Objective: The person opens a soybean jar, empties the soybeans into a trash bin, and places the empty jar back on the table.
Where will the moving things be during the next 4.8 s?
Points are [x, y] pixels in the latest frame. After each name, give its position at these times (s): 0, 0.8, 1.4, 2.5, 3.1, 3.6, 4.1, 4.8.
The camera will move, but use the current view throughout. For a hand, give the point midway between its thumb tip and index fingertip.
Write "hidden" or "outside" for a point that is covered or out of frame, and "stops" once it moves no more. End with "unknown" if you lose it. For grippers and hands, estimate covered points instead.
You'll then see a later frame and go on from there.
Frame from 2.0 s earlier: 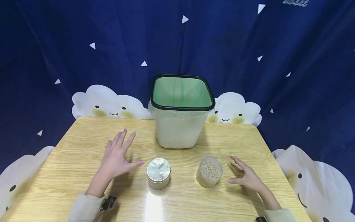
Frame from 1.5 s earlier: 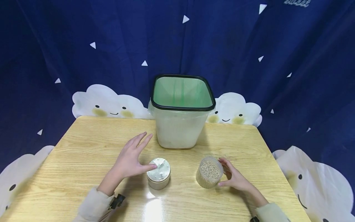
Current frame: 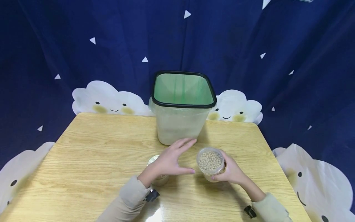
clear plastic jar: [211, 165] [211, 167] [210, 167] [210, 165] [218, 161] [231, 159] [233, 158] [235, 158]
clear plastic lid: [210, 160] [206, 165] [204, 165] [205, 163] [199, 152] [199, 160] [197, 170] [195, 172]
left hand: [197, 155] [210, 166] [209, 165] [210, 163] [204, 152] [204, 160] [202, 169] [202, 168]
right hand: [212, 163] [209, 166] [208, 166] [208, 165] [217, 161] [231, 157] [233, 156] [236, 156]

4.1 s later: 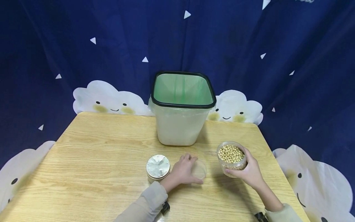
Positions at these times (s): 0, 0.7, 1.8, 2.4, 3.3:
clear plastic jar: [232, 158] [235, 158] [236, 156] [236, 155] [241, 148]
left hand: [201, 169] [201, 168] [203, 151] [189, 124] [162, 94]
right hand: [232, 157] [235, 157] [237, 156] [237, 154] [241, 146]

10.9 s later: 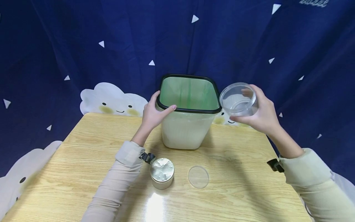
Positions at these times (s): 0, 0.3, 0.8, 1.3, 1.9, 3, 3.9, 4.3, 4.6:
clear plastic jar: [239, 101] [242, 109] [242, 124] [237, 139] [231, 155] [227, 167] [231, 171] stops
right hand: [239, 102] [242, 111] [241, 125] [236, 137] [231, 151] [228, 163] [238, 166] [241, 161] [238, 158]

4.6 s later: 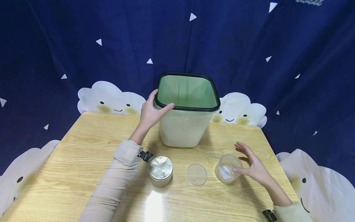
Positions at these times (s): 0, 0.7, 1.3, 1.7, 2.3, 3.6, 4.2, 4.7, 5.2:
soybean jar with silver lid: [161, 173] [161, 173] [161, 173] [161, 173] [161, 173] [166, 172] [176, 164] [183, 159] [185, 158]
silver metal lid: [161, 167] [161, 167] [161, 167] [161, 167] [161, 167] [166, 165] [175, 157] [181, 154] [181, 155]
right hand: [236, 155] [211, 158] [193, 161] [186, 163] [174, 167] [167, 169] [177, 161] [183, 157] [185, 158]

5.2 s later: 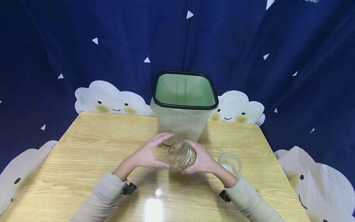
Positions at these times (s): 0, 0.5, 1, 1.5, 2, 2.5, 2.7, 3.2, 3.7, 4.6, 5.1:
silver metal lid: [179, 154] [177, 157] [174, 159] [172, 151] [175, 156] [175, 156] [175, 154] [177, 156] stops
left hand: [173, 150] [180, 158] [178, 160] [177, 152] [180, 158] [180, 157] [180, 155] [179, 159] [180, 155] [180, 157] [180, 161]

